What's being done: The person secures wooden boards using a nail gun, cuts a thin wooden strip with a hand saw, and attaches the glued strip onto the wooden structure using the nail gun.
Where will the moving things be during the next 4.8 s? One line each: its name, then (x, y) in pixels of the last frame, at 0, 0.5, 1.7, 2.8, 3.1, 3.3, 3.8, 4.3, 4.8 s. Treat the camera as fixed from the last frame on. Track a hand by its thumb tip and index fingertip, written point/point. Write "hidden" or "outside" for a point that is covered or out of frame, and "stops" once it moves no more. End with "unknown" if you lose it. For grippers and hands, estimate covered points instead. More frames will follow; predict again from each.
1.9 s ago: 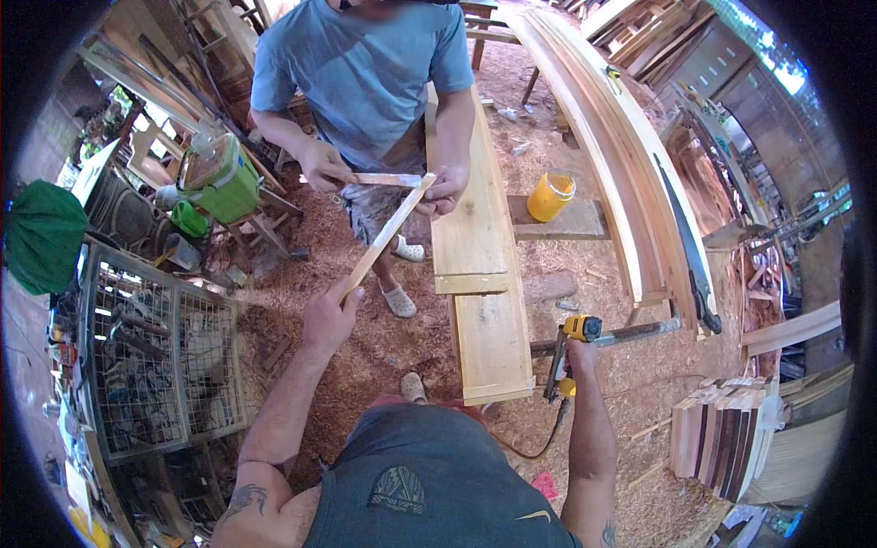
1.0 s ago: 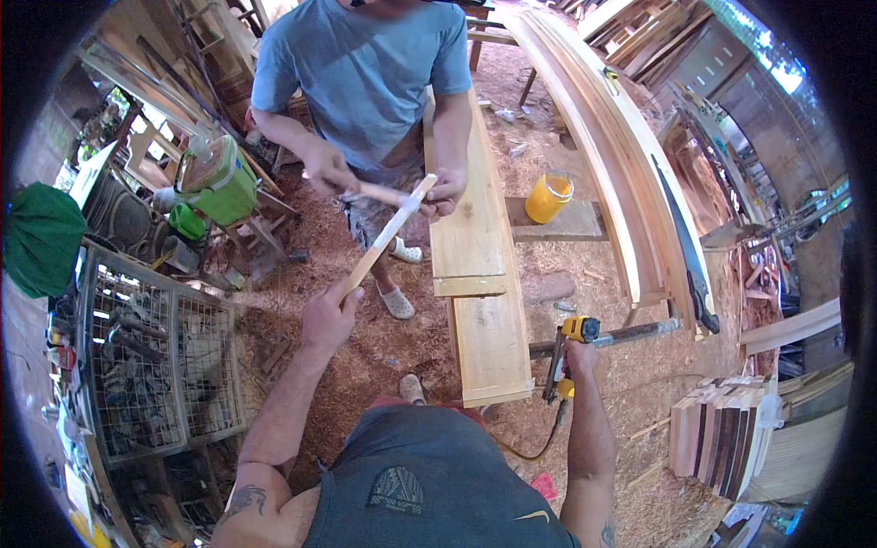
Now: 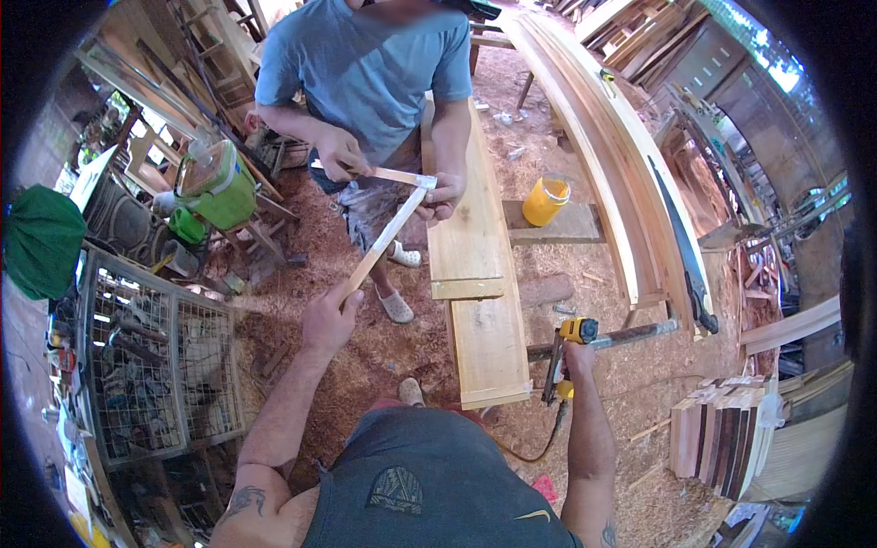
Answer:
long thin wooden strip: (318, 327) (319, 329) (325, 304) (329, 295) (329, 292) (332, 291) (337, 290) stops
left hand: (360, 294)/(349, 282) (360, 296)/(350, 282) (384, 292)/(371, 302) (387, 285)/(371, 293) (388, 283)/(370, 290) (388, 283)/(373, 290) stops

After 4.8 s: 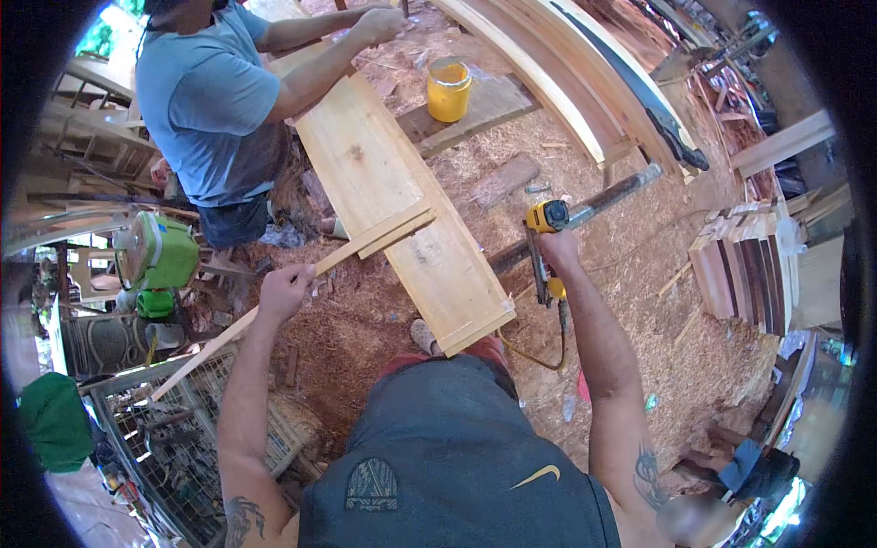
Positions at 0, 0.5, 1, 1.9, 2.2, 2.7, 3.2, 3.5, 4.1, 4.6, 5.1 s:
yellow and black nail gun: (544, 233) (544, 233) (544, 234) (544, 234) (550, 236) (481, 213) (461, 212) (461, 209) (462, 212) (445, 240) (440, 231)
right hand: (535, 229)/(542, 242) (534, 232)/(541, 238) (532, 232)/(541, 238) (532, 231)/(540, 237) (538, 236)/(543, 237) (482, 241)/(478, 215) (465, 238)/(463, 218) (463, 237)/(465, 217) (472, 240)/(471, 220) (457, 264)/(452, 240) (450, 253)/(452, 234)

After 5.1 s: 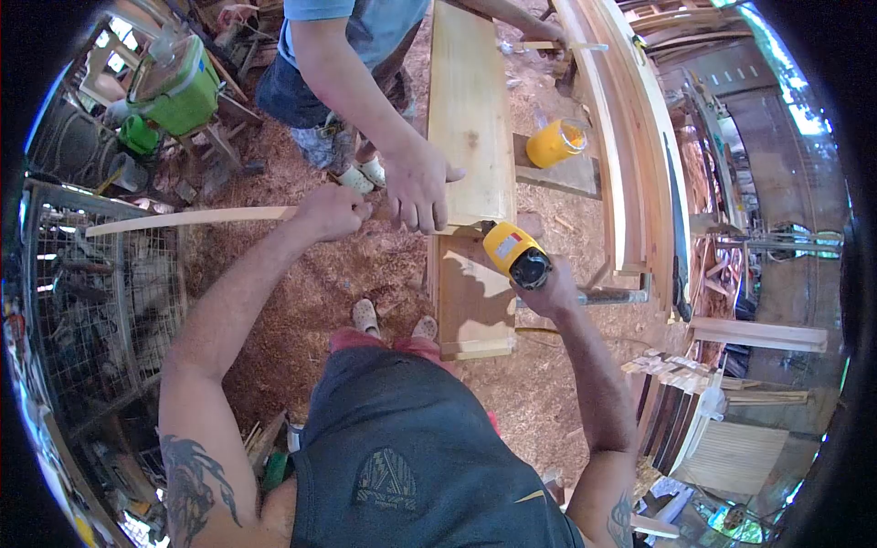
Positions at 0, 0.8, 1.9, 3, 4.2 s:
yellow and black nail gun: (514, 256) (493, 253) (477, 254) (483, 257) (464, 237)
right hand: (513, 279)/(520, 265) (492, 281)/(502, 262) (480, 279)/(483, 245) (481, 283)/(485, 253) (463, 265)/(469, 244)

